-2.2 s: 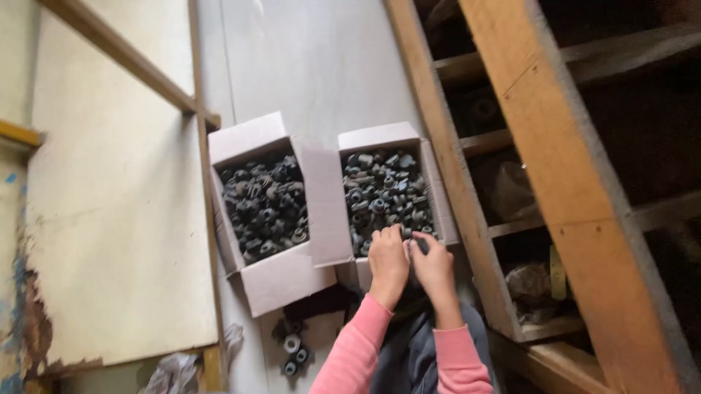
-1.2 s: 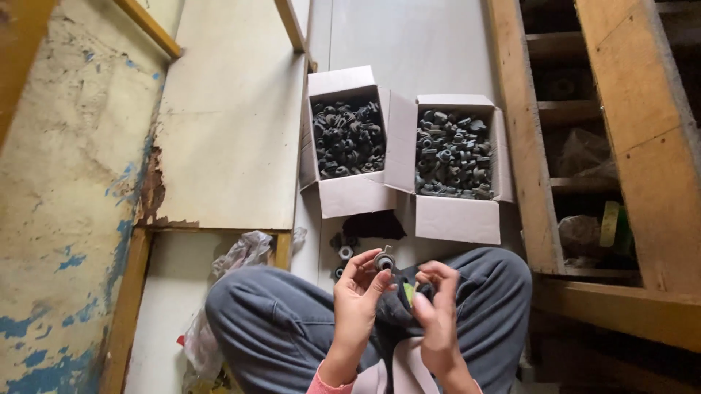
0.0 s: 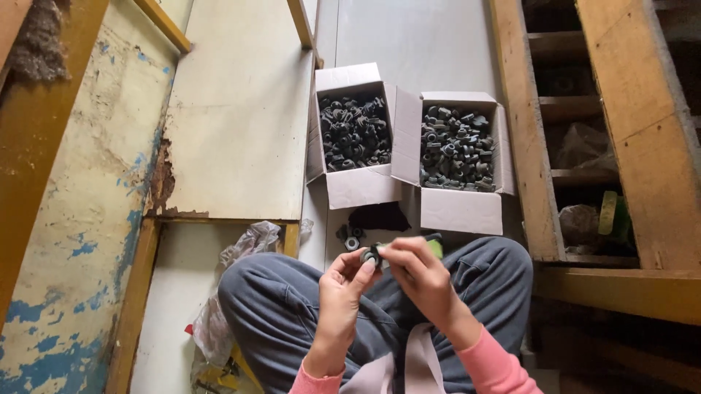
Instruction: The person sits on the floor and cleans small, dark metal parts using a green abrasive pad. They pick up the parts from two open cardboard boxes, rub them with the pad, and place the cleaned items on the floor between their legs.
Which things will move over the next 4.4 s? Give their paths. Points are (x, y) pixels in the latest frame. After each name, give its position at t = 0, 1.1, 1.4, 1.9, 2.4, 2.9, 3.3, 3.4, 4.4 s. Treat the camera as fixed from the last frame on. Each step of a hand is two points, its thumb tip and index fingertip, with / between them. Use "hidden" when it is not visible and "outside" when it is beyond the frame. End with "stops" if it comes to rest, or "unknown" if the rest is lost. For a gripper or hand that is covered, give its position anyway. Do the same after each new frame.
small grey flanged metal part: (370, 258) (378, 256) (379, 257) (377, 262) (385, 264) (379, 254) (378, 264) (377, 270) (377, 249)
small black and green pad: (429, 248) (407, 258) (410, 264) (405, 268) (400, 266) (401, 258) (389, 258) (390, 258) (395, 255)
left hand: (371, 263)/(366, 252) (382, 268)/(374, 251) (383, 268)/(372, 252) (380, 272)/(376, 252) (389, 275)/(387, 255) (383, 267)/(365, 232) (386, 272)/(360, 243) (389, 276)/(366, 242) (375, 254)/(352, 229)
right hand: (391, 259)/(383, 251) (393, 248)/(395, 247) (394, 256)/(398, 254) (394, 261)/(391, 257) (404, 261)/(398, 255) (399, 256)/(396, 248) (394, 263)/(388, 258) (393, 263)/(383, 260) (406, 250)/(400, 240)

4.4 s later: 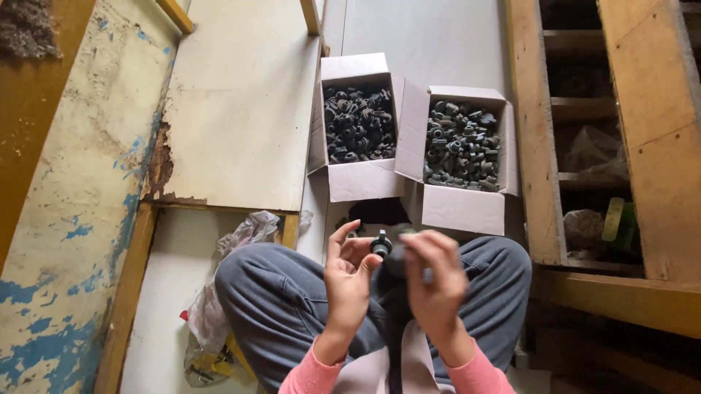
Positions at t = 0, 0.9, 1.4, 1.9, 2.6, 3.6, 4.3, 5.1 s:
small grey flanged metal part: (381, 246) (379, 245) (379, 245) (386, 249) (385, 254) (385, 273) (396, 252) (382, 256)
small black and green pad: (401, 254) (392, 247) (391, 248) (394, 250) (395, 256) (398, 269) (408, 250) (394, 259)
left hand: (379, 252)/(356, 224) (375, 249)/(368, 235) (375, 251)/(373, 237) (385, 258)/(381, 243) (383, 262)/(381, 245) (384, 259)/(376, 234) (401, 272)/(386, 245) (378, 265)/(376, 249)
right hand: (412, 250)/(407, 239) (399, 262)/(394, 251) (395, 264)/(391, 249) (400, 265)/(394, 254) (398, 255)/(399, 252) (396, 267)/(389, 260) (418, 255)/(414, 251) (405, 268)/(394, 264)

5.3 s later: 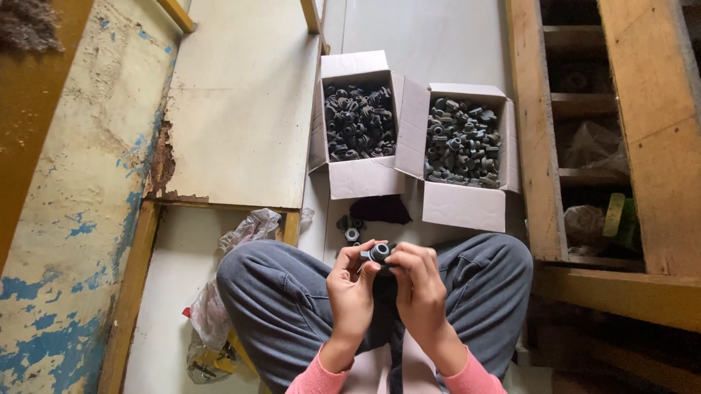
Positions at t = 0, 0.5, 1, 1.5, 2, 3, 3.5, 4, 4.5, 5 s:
small grey flanged metal part: (379, 253) (383, 258) (380, 252) (373, 258) (374, 259) (380, 266) (384, 266) (389, 274) (391, 274) (386, 262)
small black and green pad: (391, 254) (398, 257) (394, 257) (384, 268) (388, 261) (398, 257) (397, 263) (402, 271) (404, 273) (397, 266)
left hand: (374, 262)/(374, 245) (371, 262)/(383, 244) (371, 260)/(374, 243) (370, 266)/(363, 253) (358, 256)/(368, 240) (374, 270)/(380, 249) (378, 264)/(388, 255) (385, 271)/(395, 261) (386, 270)/(397, 263) (383, 259)/(387, 249)
right hand: (400, 265)/(391, 260) (409, 279)/(398, 274) (398, 280)/(388, 274) (399, 285)/(387, 277) (405, 266)/(396, 261) (418, 272)/(403, 267) (413, 277)/(398, 278) (424, 270)/(409, 271) (427, 277)/(412, 279) (409, 283)/(392, 278)

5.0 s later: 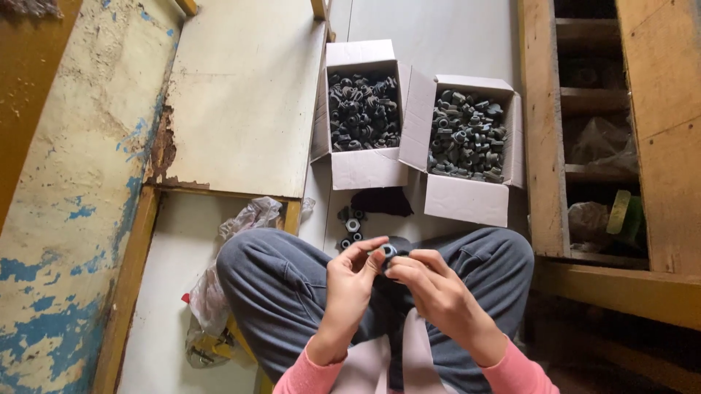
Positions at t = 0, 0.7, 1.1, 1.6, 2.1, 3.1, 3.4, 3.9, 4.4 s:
small grey flanged metal part: (387, 253) (389, 266) (390, 264) (391, 259) (394, 258) (369, 251) (371, 256) (377, 252) (377, 252)
small black and green pad: (398, 257) (403, 248) (401, 257) (403, 255) (404, 249) (389, 242) (388, 246) (405, 240) (389, 244)
left hand: (383, 250)/(387, 240) (381, 264)/(388, 250) (389, 268)/(377, 237) (394, 272)/(373, 234) (384, 262)/(386, 237) (353, 251)/(391, 246) (352, 251)/(393, 247) (354, 250)/(393, 244) (374, 249)/(392, 262)
right hand: (409, 274)/(392, 269) (425, 246)/(411, 248) (423, 261)/(409, 260) (423, 254)/(412, 255) (422, 266)/(417, 260) (400, 270)/(383, 252) (402, 261)/(387, 250) (414, 246)/(415, 240) (397, 254)/(390, 238)

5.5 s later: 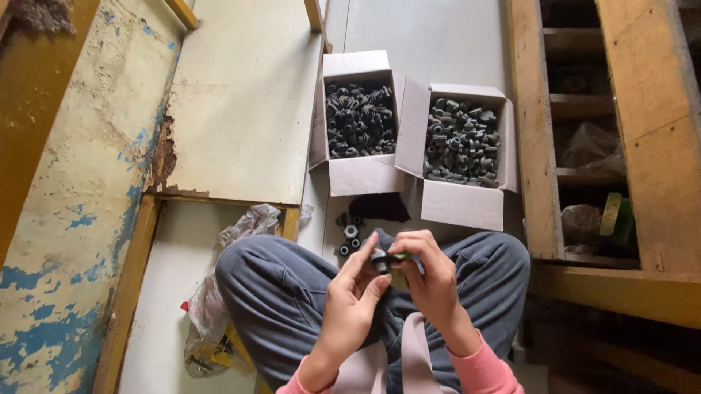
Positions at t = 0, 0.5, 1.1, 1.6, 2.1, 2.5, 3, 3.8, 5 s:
small grey flanged metal part: (380, 262) (379, 255) (396, 258) (381, 258) (382, 270) stops
small black and green pad: (396, 258) (405, 265) (411, 259) (409, 269) (392, 264) (398, 273) (394, 272) hidden (394, 274)
left hand: (387, 277)/(377, 237) (383, 267)/(369, 252) (389, 275)/(384, 252) (367, 255)/(379, 240) (389, 279)/(385, 257) (375, 272)/(385, 243) (376, 268)/(384, 244) (378, 262)/(389, 245) (379, 262)/(392, 245)
right hand: (401, 252)/(394, 253) (425, 265)/(420, 252) (413, 262)/(412, 263) (422, 278)/(427, 275) (399, 283)/(397, 278) (416, 287)/(416, 289) (416, 284)/(400, 281) (406, 294)/(390, 288) (413, 276)/(399, 282)

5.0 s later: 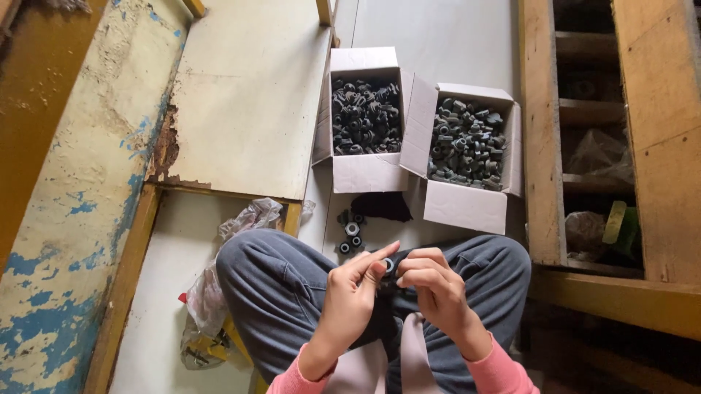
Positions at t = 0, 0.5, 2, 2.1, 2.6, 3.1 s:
small grey flanged metal part: (388, 266) (388, 282) (377, 264) (377, 262) (373, 261) (397, 267)
small black and green pad: (399, 274) (401, 278) (392, 259) (390, 261) (390, 261) (412, 268)
left hand: (384, 261)/(397, 244) (385, 277)/(386, 229) (386, 278)/(354, 248) (384, 275)/(363, 257) (386, 271)/(342, 235) (398, 281)/(376, 254)
right hand: (417, 276)/(403, 282) (419, 278)/(411, 284) (408, 270)/(399, 275) (408, 266)/(401, 268) (397, 266)/(388, 256) (426, 261)/(429, 265)

